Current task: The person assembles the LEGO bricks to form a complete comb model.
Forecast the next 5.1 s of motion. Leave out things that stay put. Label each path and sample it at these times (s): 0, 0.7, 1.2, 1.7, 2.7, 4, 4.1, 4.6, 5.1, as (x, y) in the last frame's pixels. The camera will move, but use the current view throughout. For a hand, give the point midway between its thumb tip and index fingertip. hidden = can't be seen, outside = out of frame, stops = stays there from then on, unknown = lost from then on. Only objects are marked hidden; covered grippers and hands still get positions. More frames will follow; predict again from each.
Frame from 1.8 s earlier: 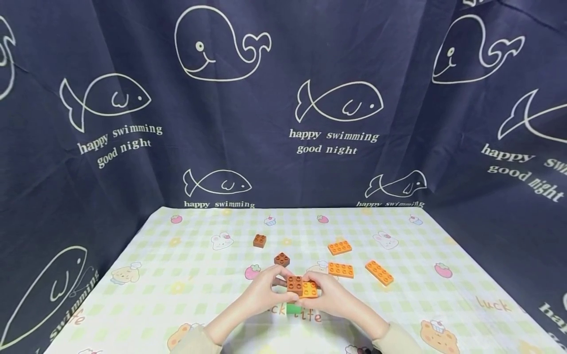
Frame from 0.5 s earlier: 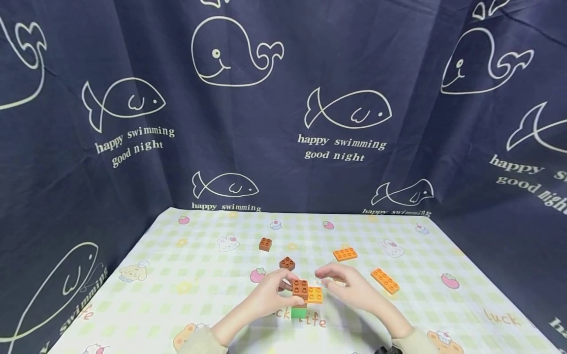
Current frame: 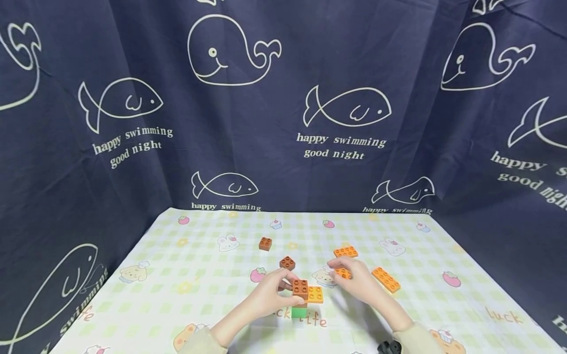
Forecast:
orange 2x4 LEGO plate: (343, 273) (345, 274) (345, 274) (345, 274) (346, 275) (349, 268) (348, 267) (344, 265) (342, 261)
right hand: (334, 270) (347, 269) (351, 274) (353, 278) (353, 279) (354, 271) (353, 270) (349, 268) (348, 264)

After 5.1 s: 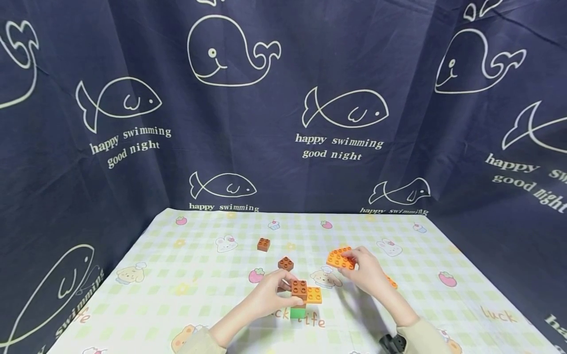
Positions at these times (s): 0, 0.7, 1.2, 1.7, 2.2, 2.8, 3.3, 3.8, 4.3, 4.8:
orange 2x4 LEGO plate: (341, 261) (338, 258) (333, 259) (327, 262) (322, 267) (314, 273) (310, 279) (309, 281) stops
right hand: (347, 264) (344, 260) (338, 261) (331, 264) (324, 269) (317, 275) (314, 280) (313, 283) stops

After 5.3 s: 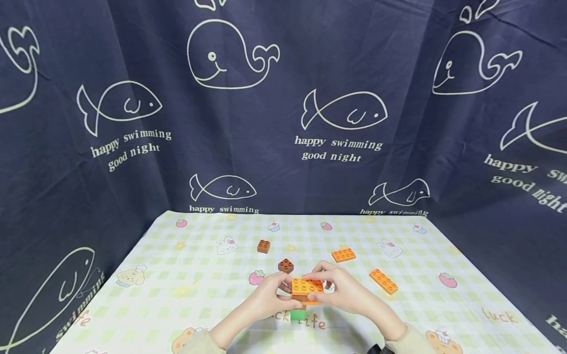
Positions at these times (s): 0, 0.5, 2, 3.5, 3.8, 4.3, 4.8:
right hand: (310, 288) (311, 289) (311, 293) (309, 299) stops

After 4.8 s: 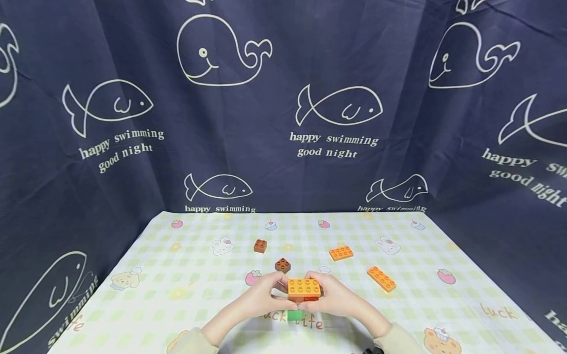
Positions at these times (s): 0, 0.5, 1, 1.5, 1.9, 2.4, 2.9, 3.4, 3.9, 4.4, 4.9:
left hand: (299, 299) (295, 297) (287, 268) (284, 259) (283, 258) (286, 261) (286, 270) (285, 270) (284, 269) (284, 269) (291, 266)

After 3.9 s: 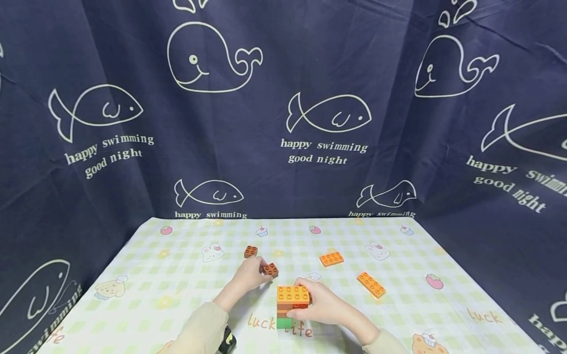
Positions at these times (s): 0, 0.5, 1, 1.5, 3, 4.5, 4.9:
brown 2x2 LEGO brick: (271, 270) (271, 271) (277, 270) (278, 267) (273, 267) (281, 282) (283, 286)
left hand: (274, 275) (275, 275) (281, 272) (282, 269) (277, 267) (285, 282) (287, 285)

